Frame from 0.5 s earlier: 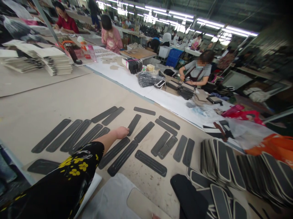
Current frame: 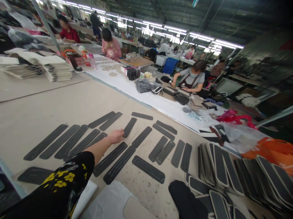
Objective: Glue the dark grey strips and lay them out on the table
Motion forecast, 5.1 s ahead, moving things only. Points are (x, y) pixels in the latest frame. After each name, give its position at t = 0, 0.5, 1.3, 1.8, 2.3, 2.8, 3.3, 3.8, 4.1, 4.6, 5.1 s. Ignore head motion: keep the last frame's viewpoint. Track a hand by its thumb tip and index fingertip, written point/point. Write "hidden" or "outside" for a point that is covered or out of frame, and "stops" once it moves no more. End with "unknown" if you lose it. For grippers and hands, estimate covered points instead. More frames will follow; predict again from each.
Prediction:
dark grey strip: (130, 127) (136, 142) outside outside outside outside stops
left hand: (123, 137)/(123, 137) (129, 143)/(128, 143) (130, 209)/(127, 205) (127, 205)/(127, 202) stops

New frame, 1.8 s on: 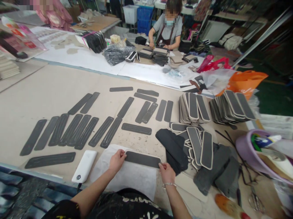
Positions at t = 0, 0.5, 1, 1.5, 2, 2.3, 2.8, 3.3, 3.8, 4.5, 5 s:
left hand: (125, 155)/(124, 154) (125, 155)/(125, 153) (126, 155)/(125, 154) (126, 155)/(125, 154) (125, 155)/(125, 154) (125, 155)/(124, 154) (126, 154)/(124, 154) (125, 154)/(124, 154) (125, 154)/(124, 154) (146, 172)/(149, 162) (130, 161)/(132, 150)
right hand: (161, 164)/(161, 165) (160, 163)/(161, 165) (161, 163)/(161, 165) (161, 163)/(161, 166) (160, 163)/(161, 166) (160, 163)/(161, 166) (161, 163)/(161, 166) (160, 164)/(161, 165) (131, 171)/(134, 156) (151, 168)/(157, 157) (150, 169)/(157, 157)

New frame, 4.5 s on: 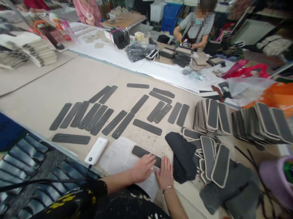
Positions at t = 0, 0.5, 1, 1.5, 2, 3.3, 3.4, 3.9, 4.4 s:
dark grey strip: (147, 157) (148, 157) (147, 156) (179, 153) (218, 156) stops
beige backing piece: (147, 157) (148, 157) (147, 156) (179, 153) (218, 156) stops
dark grey strip: (147, 127) (147, 127) (147, 127) (147, 127) (147, 127) (147, 127) (147, 127) (149, 133) (148, 155)
left hand: (151, 170)/(155, 161) (136, 156)/(139, 146) (136, 156)/(139, 146) (135, 154)/(137, 144) (135, 154)/(136, 144) (132, 125)/(133, 127) (132, 126)/(133, 127) (134, 131)/(134, 131) (125, 152)/(128, 153)
right hand: (156, 168)/(163, 159) (155, 168)/(163, 159) (158, 166)/(161, 155) (193, 164)/(189, 164) (191, 167)/(197, 160) (160, 170)/(154, 163) (160, 170)/(153, 163) (158, 159)/(161, 151) (164, 166)/(165, 162)

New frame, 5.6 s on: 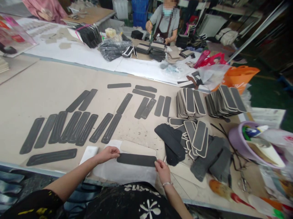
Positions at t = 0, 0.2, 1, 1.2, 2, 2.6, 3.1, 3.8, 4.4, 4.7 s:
dark grey strip: (136, 159) (137, 153) (138, 151) (139, 150) (139, 151) (139, 150) stops
left hand: (120, 156)/(118, 156) (122, 147)/(120, 145) (123, 143)/(123, 140) stops
right hand: (156, 161)/(155, 160) (154, 158)/(155, 159) (154, 155)/(155, 156) (154, 155)/(156, 155) (155, 155)/(156, 154) (155, 155)/(157, 154) (155, 155)/(156, 155) (154, 155)/(156, 155) (125, 161)/(127, 148) (140, 162)/(144, 149)

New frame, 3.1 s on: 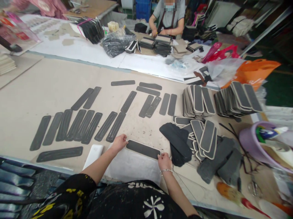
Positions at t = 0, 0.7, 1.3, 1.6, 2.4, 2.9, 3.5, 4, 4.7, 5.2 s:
dark grey strip: (143, 150) (144, 149) (143, 150) (142, 149) (144, 149) (146, 151) (144, 150) (205, 138) (210, 136) (210, 136)
beige backing piece: (143, 149) (143, 149) (143, 149) (142, 148) (143, 150) (145, 151) (144, 151) (206, 139) (210, 136) (210, 136)
left hand: (127, 143)/(127, 139) (127, 143)/(127, 139) (127, 142)/(126, 139) (126, 143)/(126, 139) (154, 162)/(155, 148) (136, 156)/(137, 143) (135, 152)/(137, 143) (139, 146)/(137, 138) (140, 147)/(139, 139) (131, 131)/(132, 131)
right hand: (160, 155)/(162, 154) (160, 155)/(161, 154) (131, 161)/(132, 147) (145, 161)/(149, 149) (153, 163)/(157, 152) (153, 162)/(156, 152) (156, 157)/(155, 150) (214, 152)/(216, 150) (181, 149)/(179, 146) (161, 157)/(153, 153)

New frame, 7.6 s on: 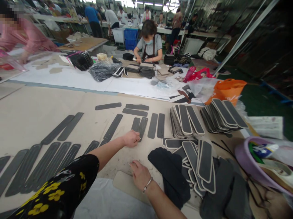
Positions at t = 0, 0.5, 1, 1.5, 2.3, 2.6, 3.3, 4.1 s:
dark grey strip: (142, 128) (142, 128) (142, 128) (144, 122) (118, 170) (119, 193) (122, 205) (132, 184)
beige backing piece: (131, 186) (131, 186) (131, 186) (131, 186) (125, 200) outside stops
left hand: (136, 142)/(137, 142) (137, 141)/(136, 142) (136, 140)/(136, 142) (138, 123)/(139, 124) (91, 176)/(89, 178) (88, 203)/(85, 205) outside (109, 181)/(107, 186)
right hand: (136, 173)/(129, 163) (134, 160)/(130, 147) (133, 157)/(130, 146) (131, 159)/(131, 146) (144, 203)/(139, 185) (139, 199)/(133, 187) (144, 201)/(141, 195) (153, 195)/(152, 198)

